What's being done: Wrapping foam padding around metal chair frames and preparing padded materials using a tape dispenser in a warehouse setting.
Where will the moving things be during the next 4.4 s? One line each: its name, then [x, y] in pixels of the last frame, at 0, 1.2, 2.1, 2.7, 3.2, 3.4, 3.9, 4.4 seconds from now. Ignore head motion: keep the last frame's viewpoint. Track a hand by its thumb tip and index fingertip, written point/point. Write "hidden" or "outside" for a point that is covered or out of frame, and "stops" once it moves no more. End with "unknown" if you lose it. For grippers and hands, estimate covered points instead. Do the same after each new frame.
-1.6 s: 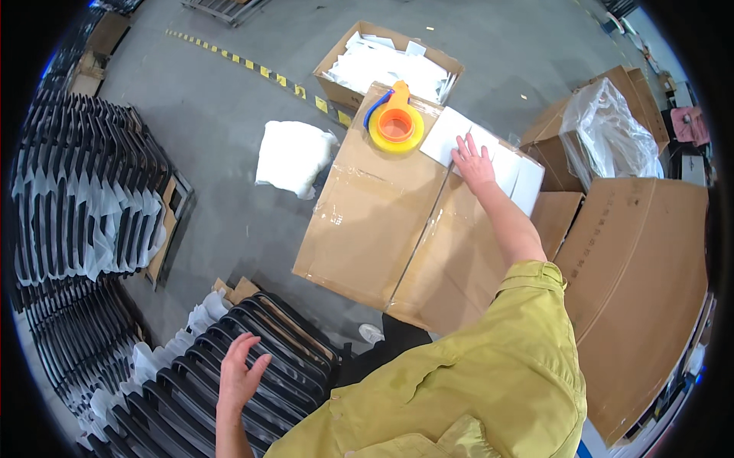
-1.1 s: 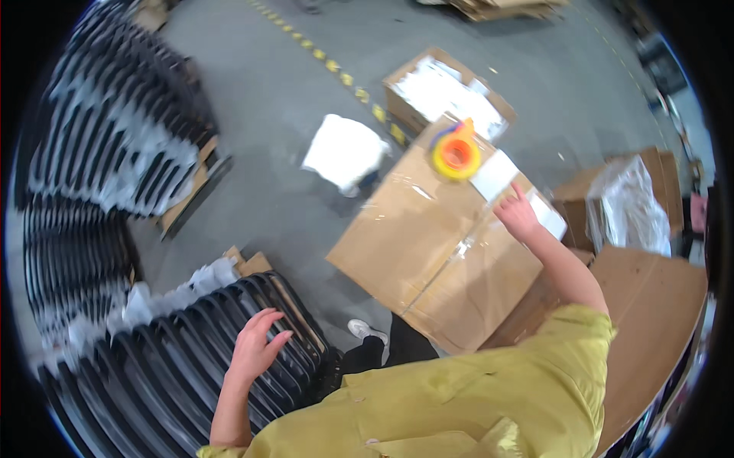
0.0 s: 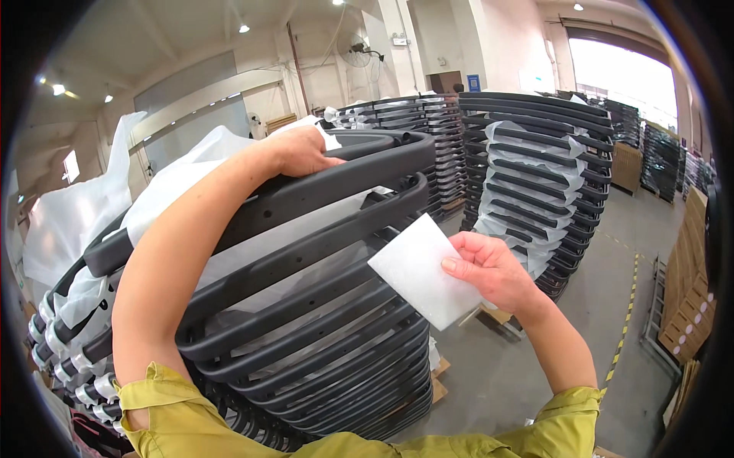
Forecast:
white foam sheet: [424, 271] [327, 206] [309, 179] [330, 155] [311, 156] [302, 144] [300, 149] [292, 147]
left hand: [345, 167]/[311, 164] [353, 108]/[317, 122] [313, 101]/[301, 97] [319, 163]/[315, 136] [300, 182]/[295, 133] [312, 165]/[286, 129] [277, 115]/[277, 99] [175, 226]/[167, 159]
right hand: [448, 258]/[436, 255] [343, 161]/[338, 161] [335, 246]/[332, 256] [336, 189]/[331, 211] [325, 144]/[315, 160] [347, 106]/[322, 133] [303, 117]/[310, 119] [317, 96]/[328, 113]

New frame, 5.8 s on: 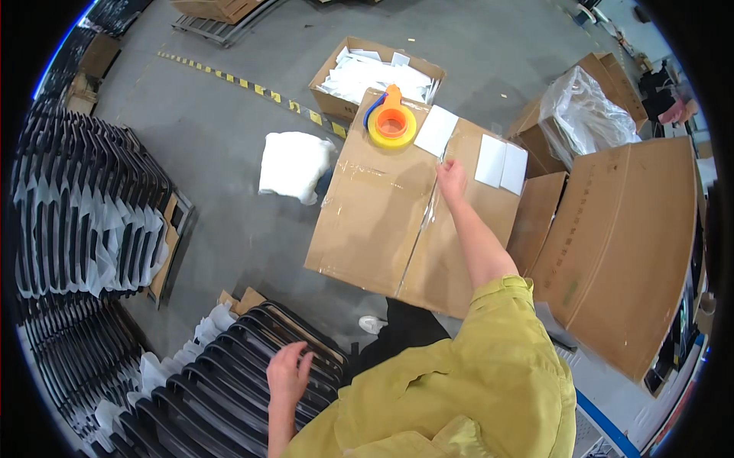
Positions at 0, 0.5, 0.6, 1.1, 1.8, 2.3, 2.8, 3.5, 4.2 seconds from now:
white foam sheet: [436, 131] [446, 129] [454, 134] [215, 348] hidden hidden hidden hidden hidden
left hand: [310, 357]/[304, 347] [313, 355]/[307, 347] [314, 353]/[307, 344] [224, 364]/[219, 356] unknown
right hand: [438, 166]/[447, 164] [435, 144]/[448, 144] [449, 145]/[457, 146] [274, 361]/[281, 363] unknown

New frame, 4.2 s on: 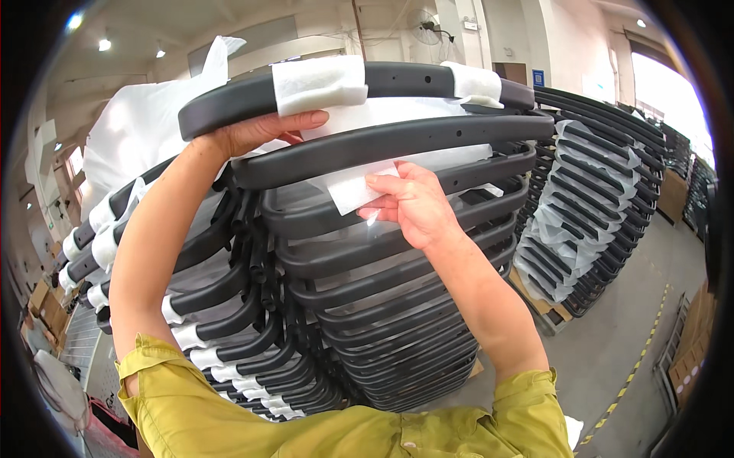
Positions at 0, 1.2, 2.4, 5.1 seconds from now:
white foam sheet: [360, 183] [384, 182] [356, 201] hidden
left hand: [326, 111]/[323, 102] [309, 132]/[325, 106] [342, 124]/[339, 149] unknown
right hand: [371, 178]/[367, 175] [410, 172]/[402, 161] [373, 214]/[369, 208] outside

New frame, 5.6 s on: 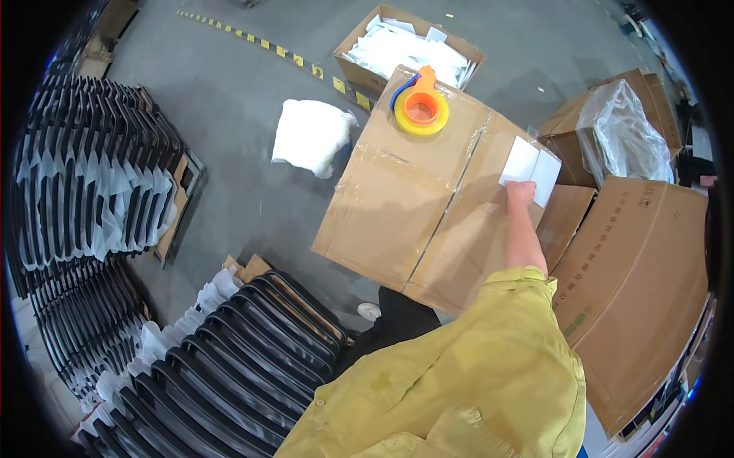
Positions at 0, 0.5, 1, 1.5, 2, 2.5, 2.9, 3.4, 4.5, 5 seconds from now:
white foam sheet: [518, 161] [508, 157] [473, 156] [187, 388] outside hidden hidden hidden hidden hidden
right hand: [508, 180]/[525, 187] [492, 179]/[505, 175] [472, 174]/[477, 174] [183, 398]/[173, 389] outside unknown

